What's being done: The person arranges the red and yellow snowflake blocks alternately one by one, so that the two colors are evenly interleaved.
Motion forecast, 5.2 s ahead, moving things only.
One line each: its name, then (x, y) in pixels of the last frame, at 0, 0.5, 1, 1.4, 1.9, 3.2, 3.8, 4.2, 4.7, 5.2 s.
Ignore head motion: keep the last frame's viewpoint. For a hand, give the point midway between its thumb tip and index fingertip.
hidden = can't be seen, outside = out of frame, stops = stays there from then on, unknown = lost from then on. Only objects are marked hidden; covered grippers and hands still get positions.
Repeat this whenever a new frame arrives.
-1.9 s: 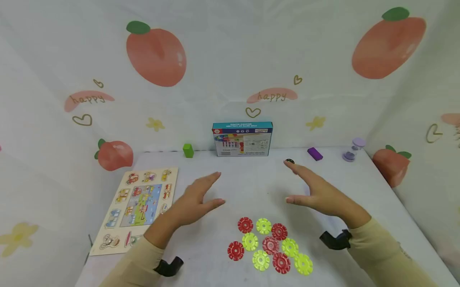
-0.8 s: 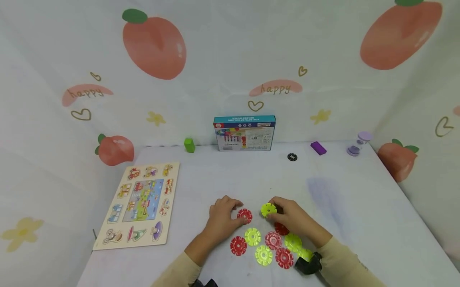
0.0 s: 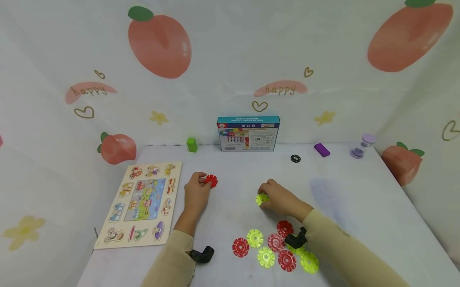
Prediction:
yellow snowflake block: (262, 199) (248, 188) (232, 181) (225, 176) stops
red snowflake block: (285, 229) (285, 229) (285, 229) (285, 229) (285, 229) (285, 229) (285, 229) (284, 227) (271, 193) (239, 178)
left hand: (206, 179) (213, 189) (215, 189) unknown
right hand: (257, 202) (243, 188) (231, 190) (223, 191) (220, 192) (233, 177) (285, 217) (283, 229) (274, 195) (239, 184)

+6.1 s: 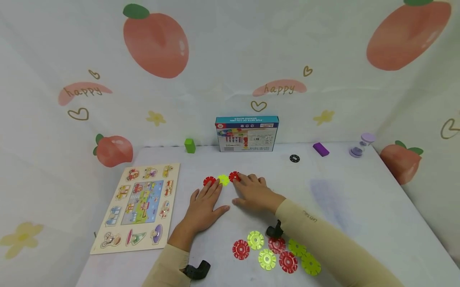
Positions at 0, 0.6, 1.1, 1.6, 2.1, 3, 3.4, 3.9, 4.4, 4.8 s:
yellow snowflake block: (310, 265) (310, 265) (310, 265) (310, 265) (311, 251) (296, 202) (264, 179) (250, 177) (247, 174) (247, 175)
right hand: (230, 193) (230, 196) (249, 183) (305, 232) (302, 253) (298, 205) (266, 179) (251, 182) (244, 184) (244, 185)

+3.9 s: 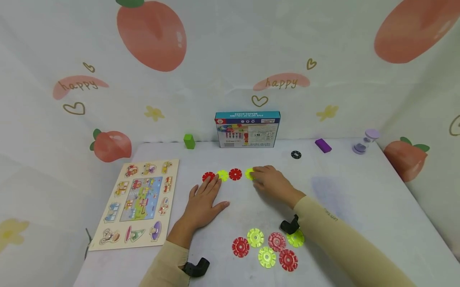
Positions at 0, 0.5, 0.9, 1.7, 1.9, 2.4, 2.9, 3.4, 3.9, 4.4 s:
red snowflake block: (277, 242) (277, 242) (277, 242) (277, 242) (277, 242) (277, 241) (280, 217) (268, 174) (262, 171) (260, 169)
right hand: (251, 180) (245, 181) (244, 182) (257, 175) (275, 195) (274, 243) (278, 216) (270, 173) (262, 182) (259, 182)

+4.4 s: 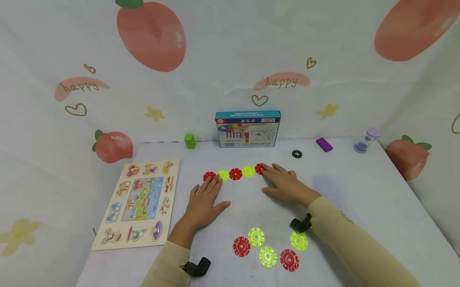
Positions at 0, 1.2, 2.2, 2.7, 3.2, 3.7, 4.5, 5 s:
yellow snowflake block: (298, 241) (298, 241) (281, 172) (275, 166) stops
right hand: (260, 181) (302, 237) (282, 174) (273, 174) (271, 178) (271, 180) (286, 241) (292, 254)

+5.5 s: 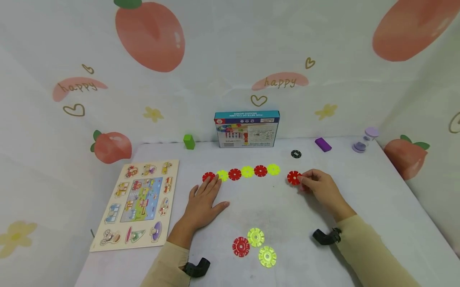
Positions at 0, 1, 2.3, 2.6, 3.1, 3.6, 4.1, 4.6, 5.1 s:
red snowflake block: (294, 178) (286, 166) stops
yellow snowflake block: (256, 237) (256, 237) (256, 237) (255, 236) (261, 211) (302, 165) stops
right hand: (298, 180) (283, 175) (256, 216) (251, 238) (263, 210) (306, 165) (300, 171) (298, 172) (295, 172)

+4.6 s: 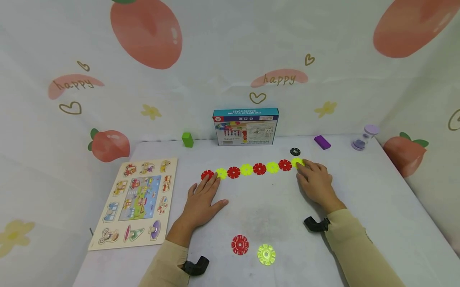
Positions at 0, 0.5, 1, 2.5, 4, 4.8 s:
red snowflake block: (240, 245) (240, 245) (240, 245) (315, 162) (311, 163) (312, 164)
right hand: (297, 170) (294, 171) (262, 225) (321, 165) (309, 173) (270, 233)

